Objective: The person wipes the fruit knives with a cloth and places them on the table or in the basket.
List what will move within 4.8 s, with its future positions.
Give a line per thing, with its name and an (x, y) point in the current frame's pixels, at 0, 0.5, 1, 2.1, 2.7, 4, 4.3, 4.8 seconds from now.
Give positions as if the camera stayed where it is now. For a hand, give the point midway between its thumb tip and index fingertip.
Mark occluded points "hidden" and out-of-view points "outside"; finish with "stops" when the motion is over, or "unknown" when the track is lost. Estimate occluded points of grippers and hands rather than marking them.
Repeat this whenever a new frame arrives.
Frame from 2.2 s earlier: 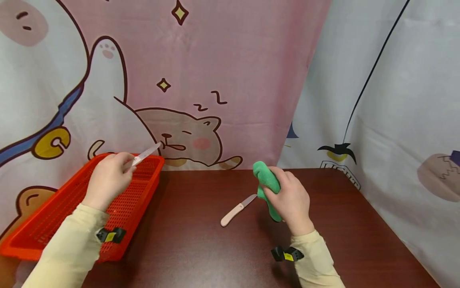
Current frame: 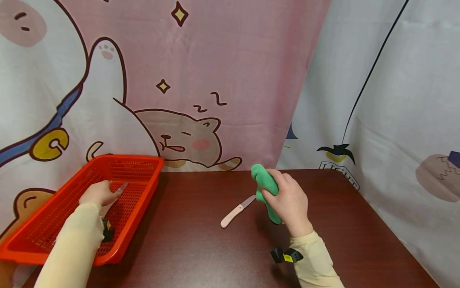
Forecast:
white-handled fruit knife: (239, 210) (239, 210) (239, 210) (239, 210) (239, 209) (237, 210) (235, 205) (230, 188)
left hand: (121, 189) (122, 173) (146, 157) (239, 202) (244, 214) (240, 214) (236, 209) (235, 191)

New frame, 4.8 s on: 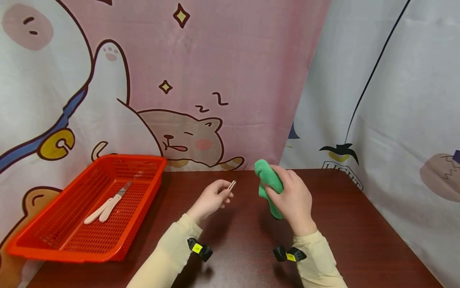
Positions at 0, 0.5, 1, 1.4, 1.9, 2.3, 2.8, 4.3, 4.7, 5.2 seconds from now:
white-handled fruit knife: (231, 187) (231, 188) (235, 191) (235, 193) (237, 197) (238, 199) (238, 200) (230, 192) stops
green cloth: (270, 185) (261, 185) (251, 187) (248, 190) (258, 184) (261, 183) (265, 181) (264, 180) (254, 186) (245, 191)
left hand: (236, 190) (238, 191) (241, 196) (241, 198) (243, 203) (244, 205) (244, 206) (237, 198) stops
right hand: (273, 177) (264, 180) (255, 185) (252, 188) (262, 182) (265, 180) (270, 178) (269, 177) (259, 184) (249, 190)

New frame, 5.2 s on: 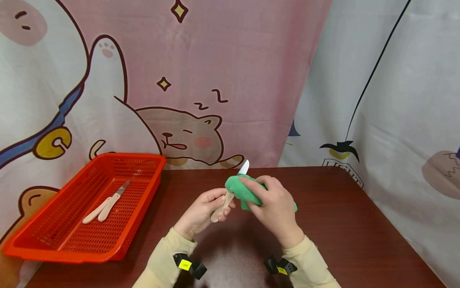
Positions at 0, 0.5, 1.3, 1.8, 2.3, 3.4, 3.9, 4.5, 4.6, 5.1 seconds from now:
green cloth: (245, 190) (244, 192) (253, 186) (262, 181) (268, 178) (259, 183) (249, 188) (246, 191) (247, 190) (256, 184)
right hand: (249, 189) (248, 190) (259, 184) (268, 178) (274, 176) (266, 180) (256, 187) (251, 188) (252, 188) (262, 182)

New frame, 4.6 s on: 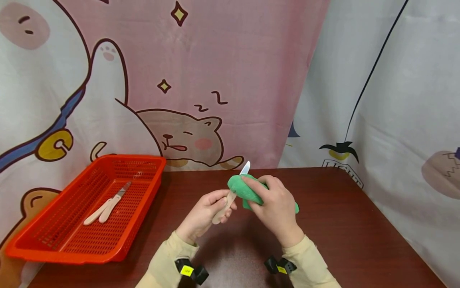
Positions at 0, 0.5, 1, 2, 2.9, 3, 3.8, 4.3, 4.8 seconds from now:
white-handled fruit knife: (231, 195) (235, 195) (237, 198) (230, 194) (221, 183) (220, 183) (225, 190) (226, 192) (230, 189)
green cloth: (247, 190) (256, 184) (268, 178) (276, 176) (276, 176) (276, 176) (243, 191) (244, 191) (253, 185)
left hand: (239, 199) (241, 202) (242, 205) (237, 198) (222, 187) (222, 187) (227, 190) stops
right hand: (252, 188) (261, 182) (275, 176) (280, 172) (280, 172) (280, 172) (249, 188) (249, 188) (260, 182)

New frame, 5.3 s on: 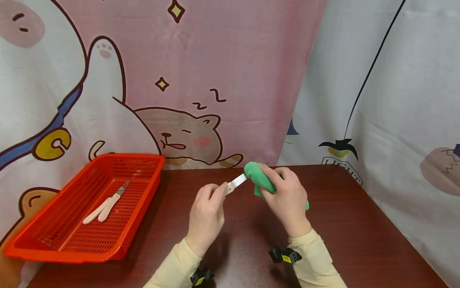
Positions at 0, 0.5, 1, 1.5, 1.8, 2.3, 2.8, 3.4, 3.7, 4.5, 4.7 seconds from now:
green cloth: (261, 178) (269, 176) (275, 174) (265, 177) (255, 183) (246, 188) (243, 189) (247, 186) (256, 181) (267, 176) (270, 175)
right hand: (268, 176) (274, 173) (280, 170) (272, 175) (262, 180) (252, 185) (249, 187) (254, 184) (262, 179) (272, 173) (275, 172)

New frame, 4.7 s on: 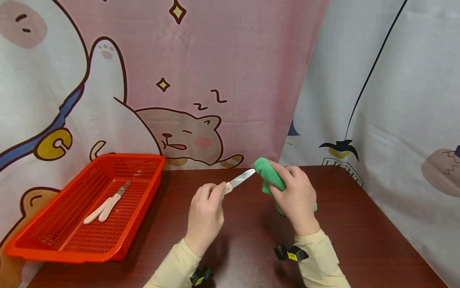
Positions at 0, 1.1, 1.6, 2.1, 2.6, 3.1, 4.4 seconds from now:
white-handled fruit knife: (229, 187) (225, 186) (223, 190) (224, 191) (226, 190) (228, 188) (208, 181)
green cloth: (270, 176) (247, 188) (241, 192) (241, 191) (244, 190) (253, 184) (273, 176)
left hand: (228, 190) (226, 190) (226, 190) (228, 192) (229, 191) (228, 191) (208, 185)
right hand: (275, 173) (252, 186) (247, 189) (247, 189) (250, 187) (260, 182) (278, 172)

